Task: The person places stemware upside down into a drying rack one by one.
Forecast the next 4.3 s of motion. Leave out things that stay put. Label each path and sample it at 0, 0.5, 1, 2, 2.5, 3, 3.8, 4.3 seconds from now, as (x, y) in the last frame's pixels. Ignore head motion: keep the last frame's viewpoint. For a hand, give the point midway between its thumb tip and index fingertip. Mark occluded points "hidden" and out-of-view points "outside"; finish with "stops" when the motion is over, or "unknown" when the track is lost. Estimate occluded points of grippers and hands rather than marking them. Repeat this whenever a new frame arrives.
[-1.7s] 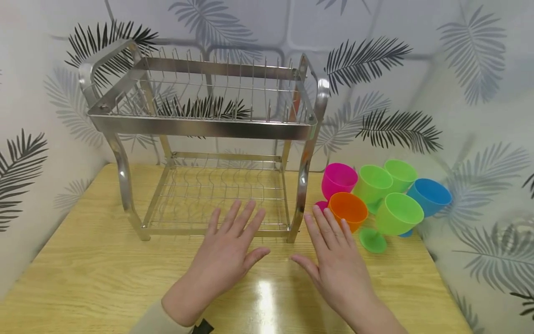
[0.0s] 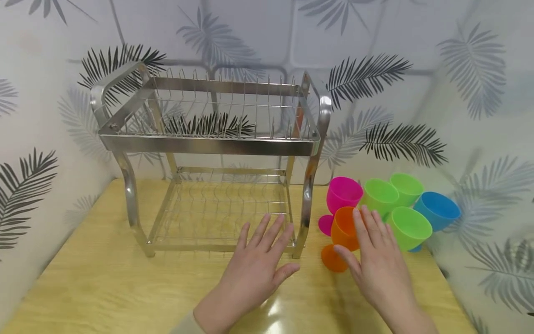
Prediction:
right hand: (339, 223) (343, 220) (343, 216) (343, 213) (345, 214) (348, 213) (353, 213) (354, 212)

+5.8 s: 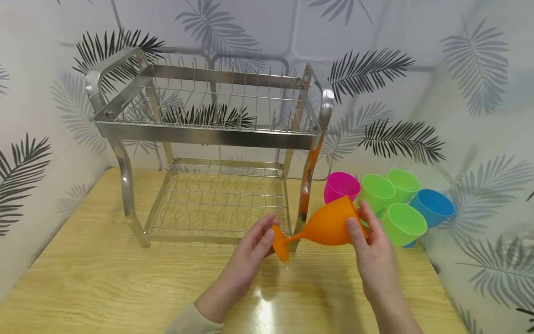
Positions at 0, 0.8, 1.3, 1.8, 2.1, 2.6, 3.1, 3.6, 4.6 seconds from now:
orange plastic goblet: (322, 228) (315, 225) (311, 224) (306, 224) (301, 224) (296, 227) (286, 231) (277, 231) (275, 224)
left hand: (276, 218) (273, 217) (268, 215) (263, 212) (259, 211) (258, 208) (260, 208) (262, 209) (246, 195)
right hand: (349, 203) (343, 202) (340, 203) (334, 206) (332, 206) (321, 210) (292, 221) (278, 228) (276, 222)

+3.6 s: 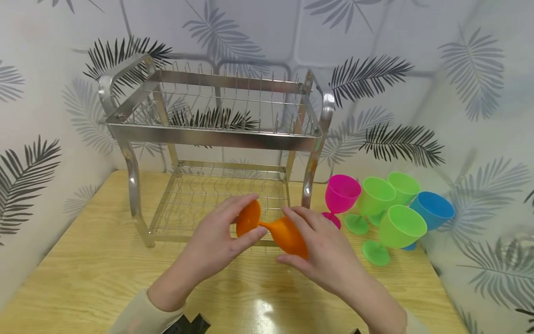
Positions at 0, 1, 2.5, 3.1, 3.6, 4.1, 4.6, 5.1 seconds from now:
orange plastic goblet: (279, 231) (278, 223) (239, 155) (210, 95) (192, 59) (178, 45) (167, 44) (165, 52)
left hand: (265, 209) (250, 195) (150, 141) stops
right hand: (280, 228) (278, 222) (239, 157) (210, 102) (191, 64) (181, 53) (170, 53) (169, 62)

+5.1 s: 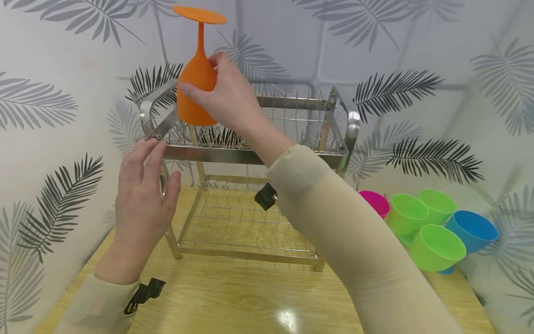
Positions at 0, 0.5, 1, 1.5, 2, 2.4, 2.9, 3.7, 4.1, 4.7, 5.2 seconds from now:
orange plastic goblet: (199, 76) (197, 83) (195, 91) (196, 95) (195, 99) stops
left hand: (180, 158) (179, 158) (180, 159) (179, 158) (180, 159) (180, 159) (181, 160) (181, 158) (182, 159) (198, 162) (217, 169)
right hand: (201, 84) (200, 90) (198, 96) (198, 98) (199, 99) (199, 100) (199, 99) (212, 90) (223, 91) (247, 109) (271, 126)

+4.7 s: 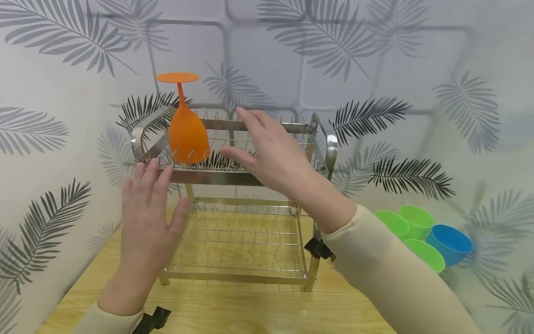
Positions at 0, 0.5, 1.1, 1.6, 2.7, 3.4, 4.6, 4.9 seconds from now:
left hand: (187, 181) (205, 188) (227, 193) (247, 200) (279, 221) (291, 226) (311, 235) (315, 238)
right hand: (234, 131) (256, 146) (275, 163) (291, 171) (339, 195) (348, 206) (350, 212) (348, 212)

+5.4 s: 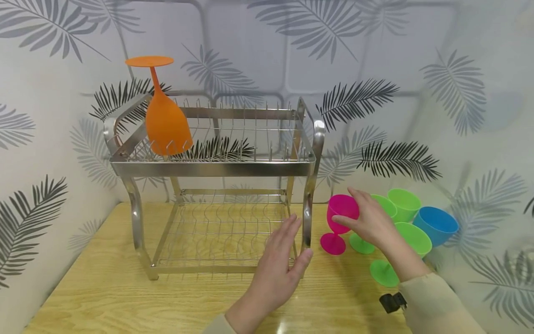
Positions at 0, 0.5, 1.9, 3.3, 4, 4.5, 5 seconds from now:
pink plastic goblet: (340, 222) (340, 222) (344, 215) (356, 225) (342, 220) (330, 220) (317, 227)
right hand: (336, 200) (336, 200) (351, 194) (368, 203) (363, 201) (359, 202) (356, 201)

